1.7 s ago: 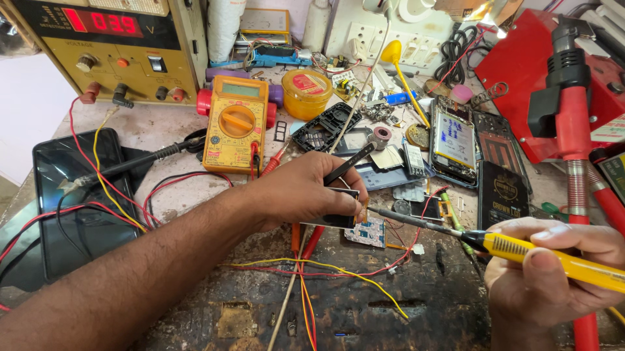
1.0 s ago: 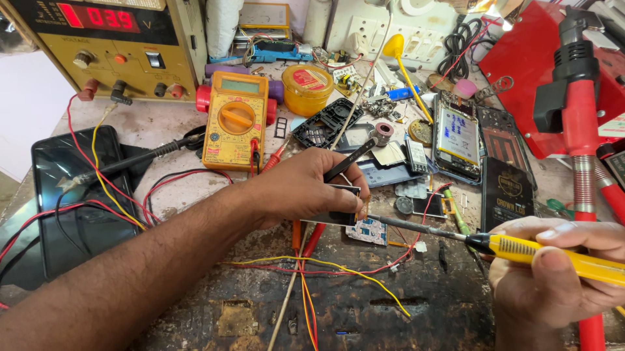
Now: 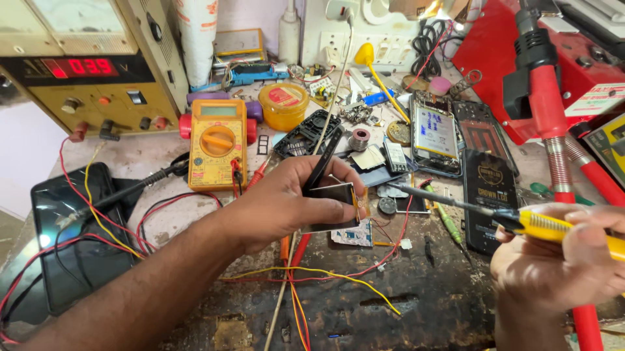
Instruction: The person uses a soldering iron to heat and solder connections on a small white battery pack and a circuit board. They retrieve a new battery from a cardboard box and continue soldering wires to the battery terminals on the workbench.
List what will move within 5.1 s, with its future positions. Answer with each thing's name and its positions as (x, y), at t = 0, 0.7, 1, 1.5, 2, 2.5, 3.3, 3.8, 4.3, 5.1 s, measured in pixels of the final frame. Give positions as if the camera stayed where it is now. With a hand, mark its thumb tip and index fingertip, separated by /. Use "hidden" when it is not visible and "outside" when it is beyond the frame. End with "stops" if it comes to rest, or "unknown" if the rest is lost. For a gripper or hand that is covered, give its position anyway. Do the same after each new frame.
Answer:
yellow soldering iron: (545, 226) (518, 256) (512, 255) (501, 255) (503, 255) (521, 241) (539, 214) (494, 190) (398, 199) (427, 223)
small flat white pack with a dark face: (332, 206) (322, 200) (322, 205) (322, 206) (323, 208) (328, 210) (345, 235) (344, 232) (349, 228) (349, 213)
small white and blue circuit board: (353, 233) (353, 233) (353, 233) (353, 233) (353, 233) (353, 233) hidden hidden hidden (368, 241)
black tweezers: (323, 162) (314, 156) (316, 162) (318, 164) (320, 166) (333, 169) (304, 183) stops
left hand: (350, 212)/(358, 194) (344, 199)/(345, 193) (346, 203)/(346, 197) (346, 206)/(346, 201) (347, 208)/(346, 202) (345, 214)/(350, 208) (342, 197)/(330, 175) (333, 252)/(341, 207) (336, 235)/(348, 214) (360, 222)/(357, 208)
right hand: (589, 231)/(571, 231) (563, 269)/(549, 252) (550, 265)/(540, 251) (536, 264)/(532, 254) (528, 262)/(528, 255) (553, 244)/(543, 242) (571, 216)/(562, 216) (472, 198)/(484, 183) (372, 265)/(387, 198) (387, 277)/(414, 221)

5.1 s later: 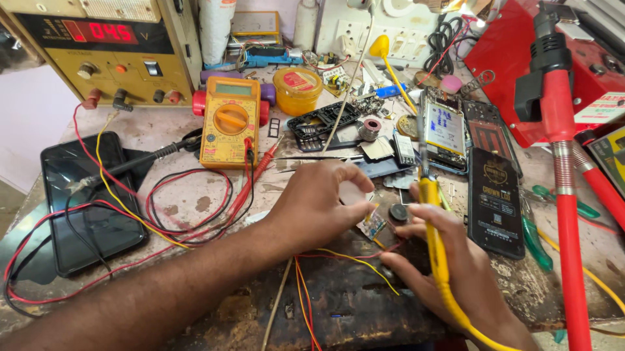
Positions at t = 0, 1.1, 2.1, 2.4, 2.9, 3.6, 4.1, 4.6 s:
yellow soldering iron: (431, 210) (430, 195) (415, 187) (413, 185) (412, 186) (414, 185) (412, 185) (409, 182)
small flat white pack with a dark face: (353, 195) (369, 202) (355, 195) (354, 201) (348, 200) stops
small white and blue circuit board: (370, 224) (376, 232) (366, 217) stops
left hand: (364, 205)/(362, 190) (373, 225)/(377, 211) (359, 216)/(364, 208) (356, 217)/(367, 209) (352, 217)/(363, 214) (353, 220)/(362, 213) (352, 218)/(362, 213) (351, 214)/(366, 209)
right hand: (387, 260)/(419, 206) (389, 235)/(416, 189) (383, 216)/(400, 175) (383, 216)/(398, 175) (381, 218)/(397, 177) (381, 217)/(397, 176) (381, 217)/(396, 176) (380, 212)/(393, 171)

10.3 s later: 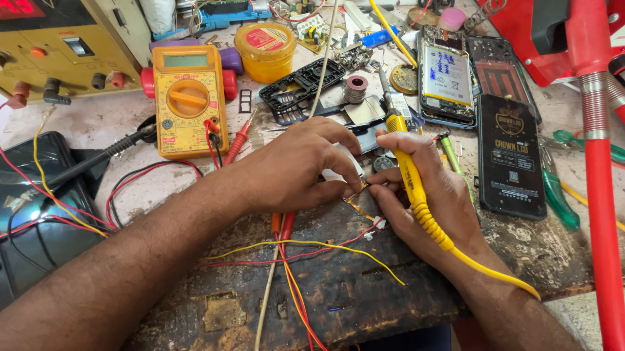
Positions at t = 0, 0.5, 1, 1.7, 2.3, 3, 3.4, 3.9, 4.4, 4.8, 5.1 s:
yellow soldering iron: (404, 153) (454, 151) (553, 218) (505, 203) (498, 201) (496, 204) (498, 204) (503, 217) (497, 212) stops
right hand: (372, 189)/(385, 140) (418, 164)/(449, 125) (616, 208)/(551, 208) (521, 200)/(504, 199) (517, 195)/(502, 196) (513, 201)/(497, 202) (515, 201)/(499, 204) (533, 215)/(509, 205) (520, 216)/(505, 207) (517, 213)/(505, 206) (513, 214)/(504, 208)

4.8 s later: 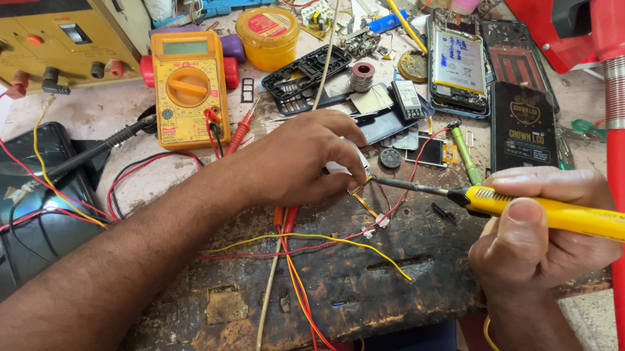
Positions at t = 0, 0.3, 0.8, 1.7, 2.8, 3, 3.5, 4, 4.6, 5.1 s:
right hand: (531, 207)/(518, 199) (528, 208)/(517, 201) (525, 207)/(515, 202) (523, 206)/(509, 204) (523, 204)/(511, 204) (521, 205)/(508, 205) (518, 206)/(506, 203) (516, 206)/(501, 198) (515, 208)/(501, 205) (516, 208)/(501, 199)

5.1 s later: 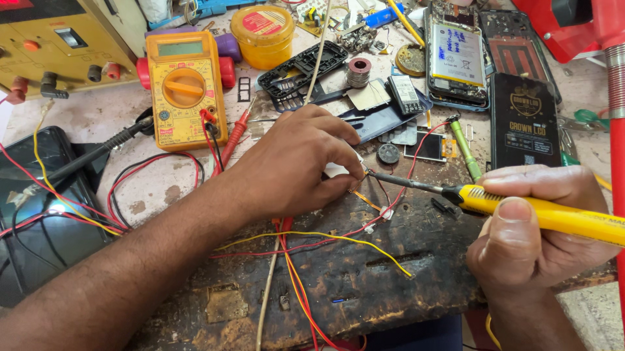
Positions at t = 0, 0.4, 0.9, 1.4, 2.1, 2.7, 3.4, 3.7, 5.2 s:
yellow soldering iron: (502, 205) (502, 205) (502, 205) (503, 207) (503, 206) (504, 206) (503, 208) (505, 207) (483, 191)
right hand: (515, 203)/(500, 194) (516, 204)/(502, 196) (514, 205)/(503, 202) (517, 204)/(504, 196) (518, 204)/(518, 198) (520, 206)/(521, 202) (519, 207)/(518, 202) (529, 208)/(527, 202) (504, 186)/(484, 177)

